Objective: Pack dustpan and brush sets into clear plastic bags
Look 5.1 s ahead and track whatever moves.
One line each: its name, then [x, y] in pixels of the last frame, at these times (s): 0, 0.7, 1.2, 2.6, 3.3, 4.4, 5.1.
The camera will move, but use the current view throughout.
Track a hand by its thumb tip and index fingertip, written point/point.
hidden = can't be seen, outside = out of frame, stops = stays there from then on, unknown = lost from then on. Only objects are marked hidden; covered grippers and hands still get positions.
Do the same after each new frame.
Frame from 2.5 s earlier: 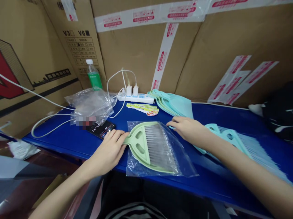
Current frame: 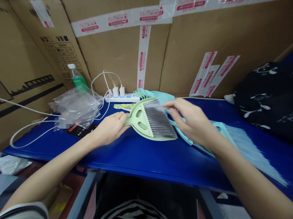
green dustpan: [150, 122] [180, 90] [166, 100] stops
green brush with grey bristles: [149, 119] [203, 106] [224, 129] [208, 124] [201, 122] [211, 125] [221, 129]
pile of blue and green brushes: [219, 136] [219, 136] [219, 136] [197, 130] [192, 128] [199, 130] [201, 131]
left hand: [130, 124]/[129, 119] [159, 96]/[158, 92] [152, 94]/[157, 93] [174, 123]/[175, 121] [168, 127]/[170, 121] [175, 128]/[176, 121] [171, 130]/[177, 115]
right hand: [167, 110]/[159, 110] [199, 106]/[204, 115] [216, 133]/[219, 138] [199, 137]/[199, 135] [191, 135]/[195, 138] [205, 137]/[202, 134] [201, 142]/[201, 123]

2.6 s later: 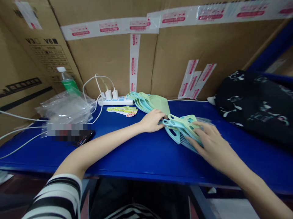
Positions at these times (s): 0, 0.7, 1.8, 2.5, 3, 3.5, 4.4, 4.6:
green brush with grey bristles: [194, 125] [189, 123] [197, 126] [205, 129] [212, 135] stops
pile of blue and green brushes: [185, 130] [181, 129] [187, 130] [189, 131] [196, 134] stops
left hand: [165, 125]/[166, 123] [160, 129]/[162, 123] [166, 130]/[167, 122] [162, 132]/[167, 117] [130, 145]/[138, 145] [127, 145]/[136, 142] stops
right hand: [187, 137]/[187, 135] [179, 136]/[184, 138] [191, 137]/[190, 134] [189, 142]/[188, 124] [168, 135]/[171, 117] [138, 130]/[139, 134] [163, 124]/[155, 121] [157, 123]/[152, 119]

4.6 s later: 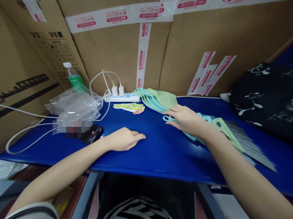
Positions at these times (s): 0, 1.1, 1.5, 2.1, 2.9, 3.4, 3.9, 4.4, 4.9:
left hand: [137, 140]/[144, 139] [135, 133]/[139, 132] [133, 135]/[140, 132] [128, 140]/[132, 142] [135, 137]/[132, 143] [134, 134]/[131, 140] [138, 132]/[130, 136] [135, 133]/[128, 136] [135, 134]/[128, 136]
right hand: [166, 120]/[161, 117] [156, 129]/[157, 136] [153, 129]/[157, 135] [151, 129]/[155, 137] [152, 130]/[156, 137] [158, 129]/[158, 133] [154, 129]/[158, 134] [155, 129]/[158, 134] [157, 127]/[160, 133]

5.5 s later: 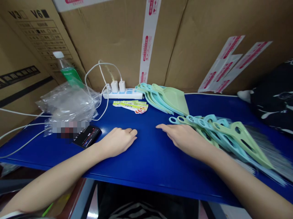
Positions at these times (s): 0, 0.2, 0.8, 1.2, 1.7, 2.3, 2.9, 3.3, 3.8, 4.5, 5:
green dustpan: [174, 99] [174, 99] [174, 99] [177, 98] [176, 98] [170, 96] [143, 121] [149, 136] [151, 136] [151, 136] [159, 150]
green brush with grey bristles: [247, 142] [247, 142] [247, 142] [247, 142] [247, 142] [247, 142] [247, 142] [247, 142] [250, 142] [209, 134] [158, 140]
left hand: [134, 138]/[129, 140] [134, 138]/[129, 140] [136, 135]/[131, 137] [171, 109]/[171, 106] [173, 106]/[169, 110] [166, 106]/[164, 109] [141, 139]/[139, 141] [147, 156]/[144, 158] [148, 156]/[149, 156] [150, 157]/[152, 156] [151, 162]/[156, 163]
right hand: [170, 132]/[156, 128] [164, 132]/[156, 130] [165, 133]/[165, 133] [173, 133]/[178, 137] [173, 134]/[177, 137] [172, 134]/[174, 135] [174, 136]/[178, 142] [177, 130]/[173, 134] [228, 122]/[221, 118] [176, 120]/[172, 121] [131, 135]/[132, 132]

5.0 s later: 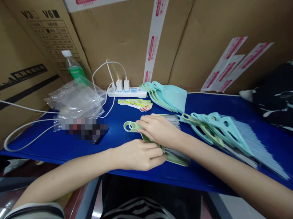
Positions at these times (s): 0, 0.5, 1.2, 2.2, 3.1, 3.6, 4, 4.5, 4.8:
left hand: [160, 155]/[163, 156] [157, 156]/[161, 156] [138, 117]/[135, 117] [142, 123]/[142, 126] [143, 126]/[142, 128] [142, 128]/[141, 130] [137, 127]/[138, 132] [137, 129]/[139, 134] [137, 130]/[138, 136]
right hand: [138, 130]/[139, 128] [144, 131]/[136, 126] [149, 141]/[137, 127] [146, 142]/[138, 123] [156, 127]/[150, 120] [182, 117]/[174, 121] [190, 117]/[178, 119] [182, 114]/[173, 116] [169, 115]/[167, 116]

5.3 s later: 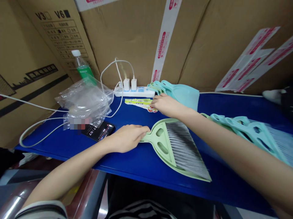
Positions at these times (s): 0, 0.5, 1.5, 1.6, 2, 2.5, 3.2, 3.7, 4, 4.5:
yellow-green printed label card: [144, 105] [147, 103] [181, 124] [182, 127] [186, 141] [187, 147] [184, 145] stops
left hand: [145, 133]/[147, 139] [145, 133]/[146, 139] [145, 134]/[146, 140] [145, 134]/[146, 140] [146, 134]/[146, 140] [146, 134]/[146, 140] [146, 130]/[147, 136] [145, 129]/[145, 135] [142, 130]/[146, 133] [142, 130]/[146, 132]
right hand: [155, 106]/[152, 110] [158, 105]/[157, 110] [186, 134]/[170, 133] [187, 140]/[170, 139] [187, 146]/[174, 122] [184, 156]/[170, 125] [180, 157]/[167, 124] [178, 154]/[167, 124] [178, 150]/[167, 123] [178, 149]/[168, 122]

